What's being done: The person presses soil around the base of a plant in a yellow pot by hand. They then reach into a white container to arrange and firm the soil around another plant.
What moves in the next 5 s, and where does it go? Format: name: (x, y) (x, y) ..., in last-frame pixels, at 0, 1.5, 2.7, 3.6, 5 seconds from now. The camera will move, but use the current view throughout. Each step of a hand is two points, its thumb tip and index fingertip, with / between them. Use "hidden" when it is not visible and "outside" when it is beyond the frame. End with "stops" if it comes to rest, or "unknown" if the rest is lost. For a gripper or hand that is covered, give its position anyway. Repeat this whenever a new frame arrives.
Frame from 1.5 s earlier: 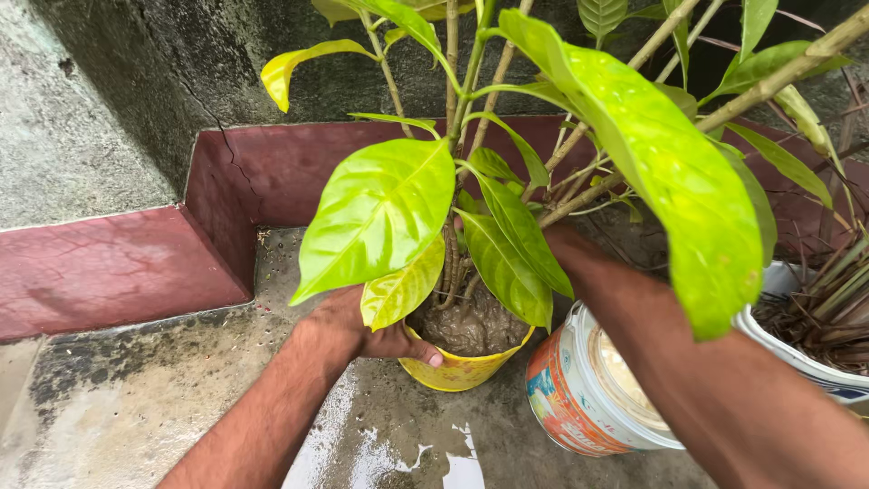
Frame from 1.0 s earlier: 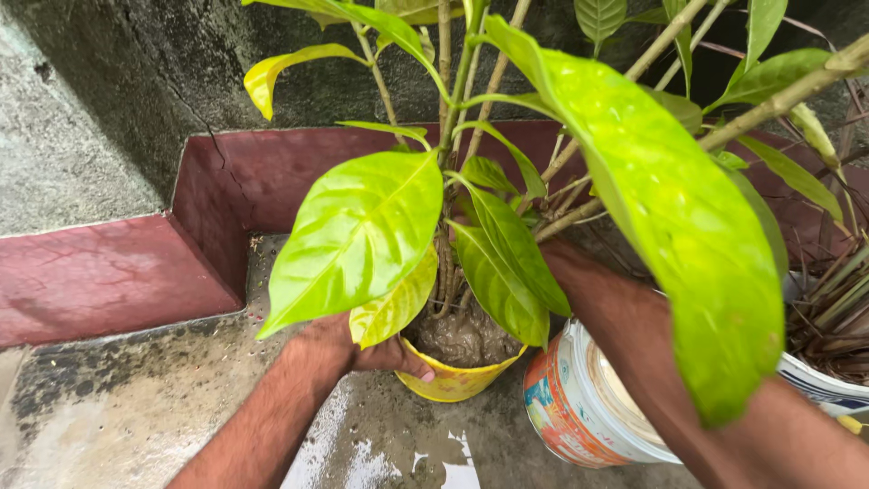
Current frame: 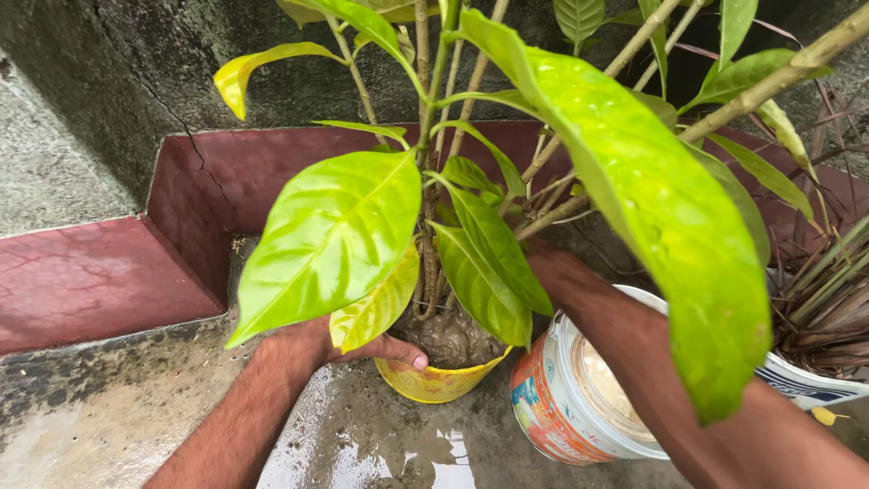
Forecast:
left hand: (418, 372)/(400, 251) (417, 376)/(404, 267) (421, 371)/(410, 273) (426, 375)/(417, 282) (422, 377)/(413, 274)
right hand: (465, 257)/(460, 240) (504, 273)/(504, 260) (498, 314)/(494, 299) (481, 271)/(476, 244) (506, 296)/(499, 269)

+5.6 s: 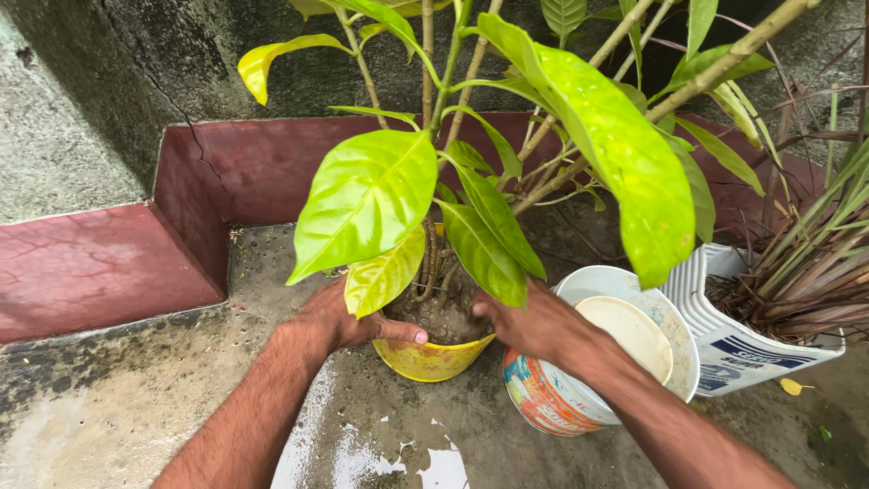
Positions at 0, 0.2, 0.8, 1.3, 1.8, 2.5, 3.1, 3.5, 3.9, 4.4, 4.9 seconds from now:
left hand: (420, 349)/(401, 258) (420, 349)/(399, 258) (388, 347)/(383, 283) (396, 347)/(392, 284) (392, 347)/(385, 292) (377, 296)/(378, 286) (374, 295)/(382, 283) stops
right hand: (492, 312)/(488, 306) (490, 298)/(485, 292) (420, 318)/(406, 297) (417, 313)/(409, 298) (436, 312)/(418, 303) (460, 318)/(448, 311) (507, 308)/(508, 295) (517, 295)/(520, 279) (499, 298)/(502, 265) (517, 265)/(518, 254) (501, 288)/(499, 258)

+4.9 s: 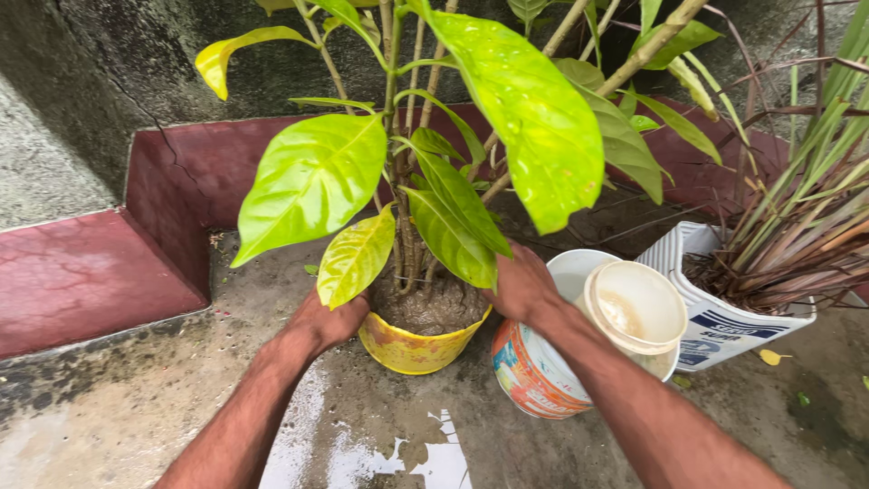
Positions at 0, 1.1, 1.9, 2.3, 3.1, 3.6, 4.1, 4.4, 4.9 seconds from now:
left hand: (360, 294)/(369, 276) (356, 286)/(369, 268) (359, 277)/(368, 268) (360, 279)/(368, 269) (357, 297)/(366, 276) (367, 297)/(365, 278) (363, 295)/(360, 264) (360, 295)/(358, 261) (361, 289)/(366, 261)
right hand: (485, 276)/(482, 247) (459, 306)/(447, 298) (438, 308)/(426, 299) (422, 321)/(410, 305) (439, 293)/(425, 291) (467, 282)/(456, 274) (472, 294)/(471, 286) (477, 287)/(469, 280) (484, 278)/(485, 262)

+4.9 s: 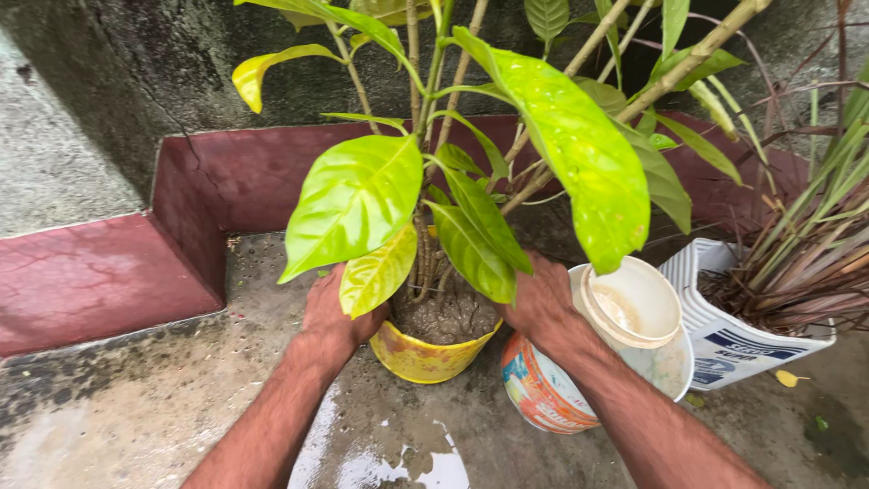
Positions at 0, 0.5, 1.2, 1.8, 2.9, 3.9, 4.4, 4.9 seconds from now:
left hand: (378, 293)/(384, 265) (383, 293)/(389, 264) (379, 297)/(380, 268) (379, 298)/(378, 280) (370, 286)/(374, 275) (354, 296)/(377, 258) (438, 331)/(410, 332) (554, 305)/(545, 271)
right hand: (501, 285)/(503, 270) (491, 275)/(490, 250) (495, 288)/(490, 264) (473, 308)/(468, 302) (415, 303)/(412, 303) (372, 266)/(376, 269) (595, 318)/(591, 295) (635, 342)/(642, 313)

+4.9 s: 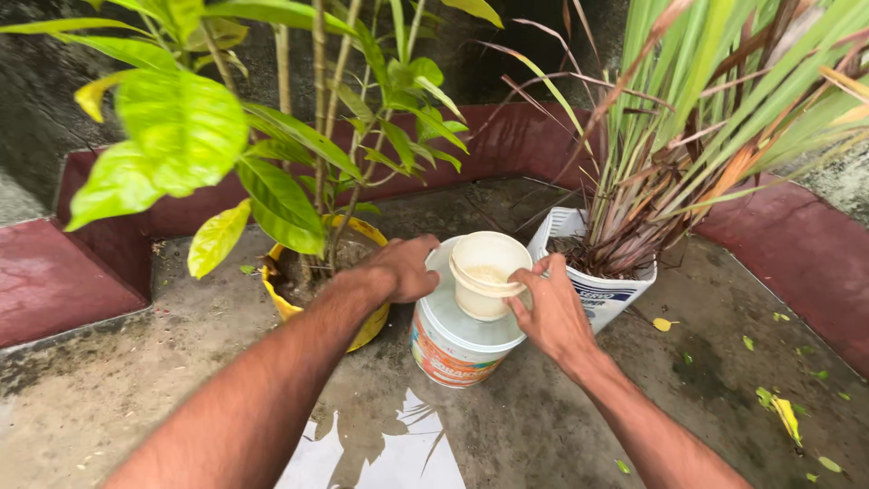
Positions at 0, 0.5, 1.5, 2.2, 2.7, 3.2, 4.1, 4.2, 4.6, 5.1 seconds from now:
small cream plastic tub: (489, 272) (483, 290) (583, 240) (620, 237) (636, 237) (541, 283) (590, 269) stops
left hand: (431, 279)/(430, 252) (472, 303)/(444, 249) (560, 270)/(526, 201) (596, 260)/(568, 200) (598, 260)/(569, 204) (478, 289)/(472, 230) (554, 273)/(556, 265) (554, 274)/(552, 271) (576, 302)/(577, 283) (593, 276)/(590, 274)
right hand: (504, 304)/(511, 280) (487, 290)/(515, 280) (569, 268)/(545, 264) (597, 254)/(549, 262) (606, 258)/(547, 263) (511, 303)/(501, 300) (626, 292)/(629, 285) (623, 290)/(622, 283) (610, 321)/(601, 299) (618, 299)/(622, 288)

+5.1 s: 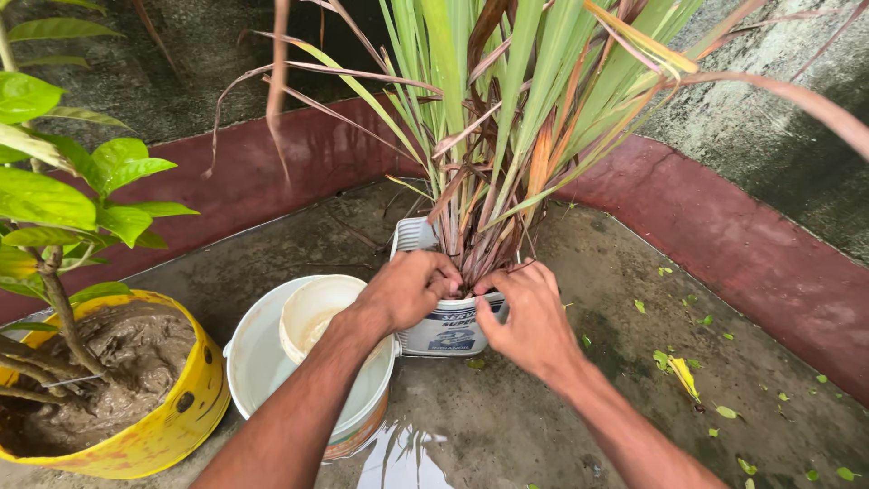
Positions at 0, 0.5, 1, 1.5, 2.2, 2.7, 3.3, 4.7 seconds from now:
left hand: (453, 283)/(453, 280) (462, 297)/(459, 269) (469, 288)/(461, 262) (479, 246)/(468, 221) (465, 242)/(471, 206) (464, 254)/(462, 212) (456, 232)/(458, 223) (417, 321)/(431, 290)
right hand: (480, 303)/(483, 290) (463, 310)/(461, 292) (510, 293)/(499, 283) (495, 254)/(498, 240) (478, 263)/(483, 226) (459, 280)/(476, 226) (465, 275)/(472, 235) (458, 324)/(460, 297)

